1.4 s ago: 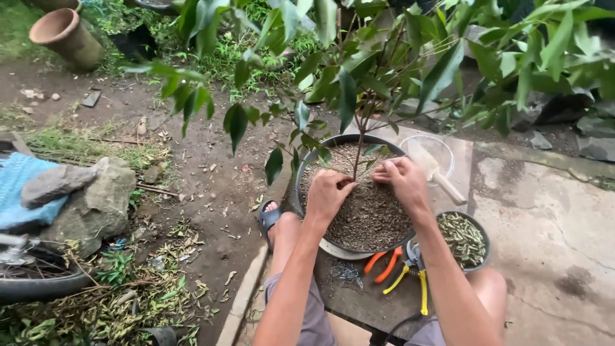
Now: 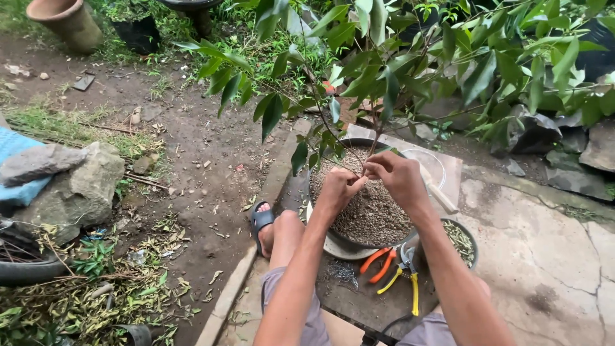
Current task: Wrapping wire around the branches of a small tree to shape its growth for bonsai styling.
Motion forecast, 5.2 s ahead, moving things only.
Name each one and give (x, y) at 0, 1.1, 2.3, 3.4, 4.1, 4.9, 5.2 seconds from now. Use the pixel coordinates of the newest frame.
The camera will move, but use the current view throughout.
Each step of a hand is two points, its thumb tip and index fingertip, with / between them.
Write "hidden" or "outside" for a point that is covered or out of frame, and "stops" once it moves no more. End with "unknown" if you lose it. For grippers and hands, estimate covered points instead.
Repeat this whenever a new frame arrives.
thin piece of bonsai wire: (365, 171) (365, 159) (366, 160) (366, 161) (374, 161) (378, 171) (377, 176)
right hand: (366, 163)/(366, 160) (364, 152)/(377, 148) (364, 145)/(370, 146) (380, 139)/(367, 131) (391, 138)/(383, 139) (407, 168)/(403, 165) (400, 178)/(393, 177)

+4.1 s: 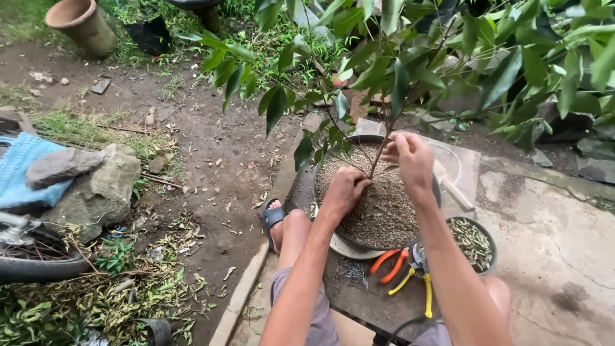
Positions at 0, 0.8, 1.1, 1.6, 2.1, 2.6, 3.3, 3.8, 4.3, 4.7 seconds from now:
thin piece of bonsai wire: (382, 160) (387, 171) (385, 176) (370, 174) (370, 164) (370, 161) (375, 155) (379, 151) (388, 144) (393, 148)
right hand: (400, 136)/(391, 136) (416, 168)/(411, 164) (407, 179)/(401, 178) (374, 176)/(371, 175) (367, 151)/(366, 148) (373, 152)/(368, 147) (369, 137)/(389, 133) (373, 138)/(374, 123) (406, 135)/(407, 128) (418, 147)/(431, 143)

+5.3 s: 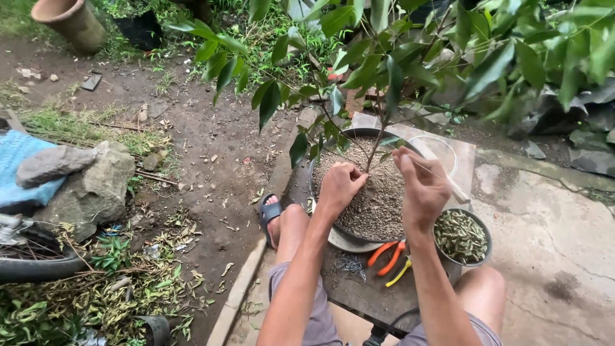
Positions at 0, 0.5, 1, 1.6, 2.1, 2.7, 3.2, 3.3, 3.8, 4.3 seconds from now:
thin piece of bonsai wire: (384, 148) (364, 144) (372, 143) (373, 142) (372, 139) (380, 139) (384, 135) (384, 135) (381, 136) (376, 135)
right hand: (400, 159)/(405, 156) (360, 141)/(363, 137) (379, 133)/(380, 131) (368, 129)/(386, 123) (369, 120)/(372, 113) (400, 130)/(402, 108) (414, 129)/(417, 124) (414, 131)/(417, 125) (395, 138)/(399, 132) (378, 130)/(387, 123)

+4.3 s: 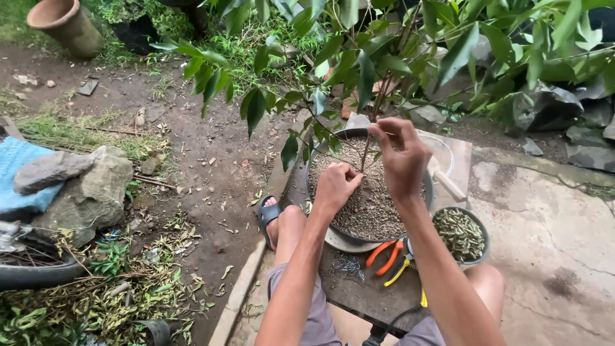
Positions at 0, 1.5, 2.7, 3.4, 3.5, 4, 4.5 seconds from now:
right hand: (370, 130)/(380, 122) (389, 115)/(388, 111) (375, 114)/(380, 113) (373, 101)/(375, 106) (375, 99)/(374, 102) (383, 95)/(389, 84) (389, 101)/(384, 102)

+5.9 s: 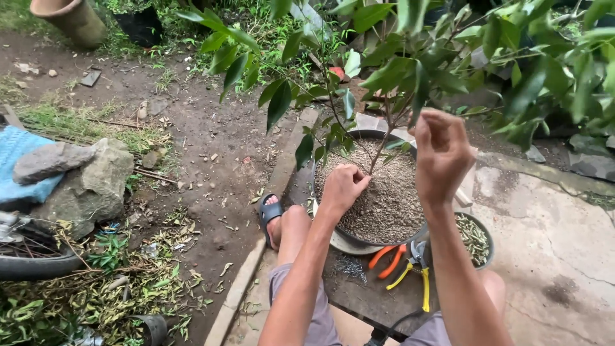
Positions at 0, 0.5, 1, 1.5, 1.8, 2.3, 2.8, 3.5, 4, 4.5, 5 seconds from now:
right hand: (422, 120)/(428, 114) (395, 143)/(391, 133) (382, 124)/(402, 101) (372, 102)/(386, 93) (380, 100)/(386, 92) (400, 106)/(401, 75) (422, 95)/(438, 77) (414, 122)/(435, 114) (412, 140)/(404, 123) (388, 126)/(383, 121) (377, 96)/(400, 87)

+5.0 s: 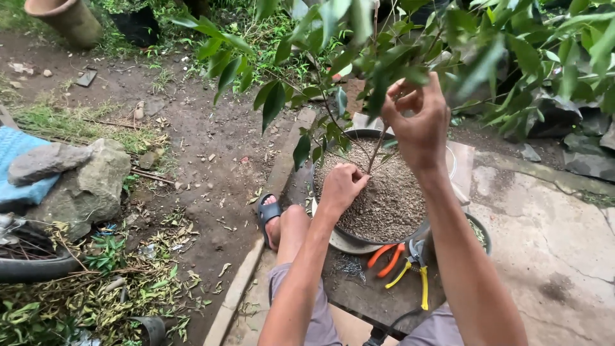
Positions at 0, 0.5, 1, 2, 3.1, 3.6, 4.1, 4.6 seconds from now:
right hand: (375, 94)/(397, 86) (410, 84)/(404, 67) (433, 103)/(444, 68) (445, 94)/(432, 98) (439, 135)/(450, 139) (395, 145)/(399, 141) (379, 137)/(382, 134) (368, 141)/(375, 137)

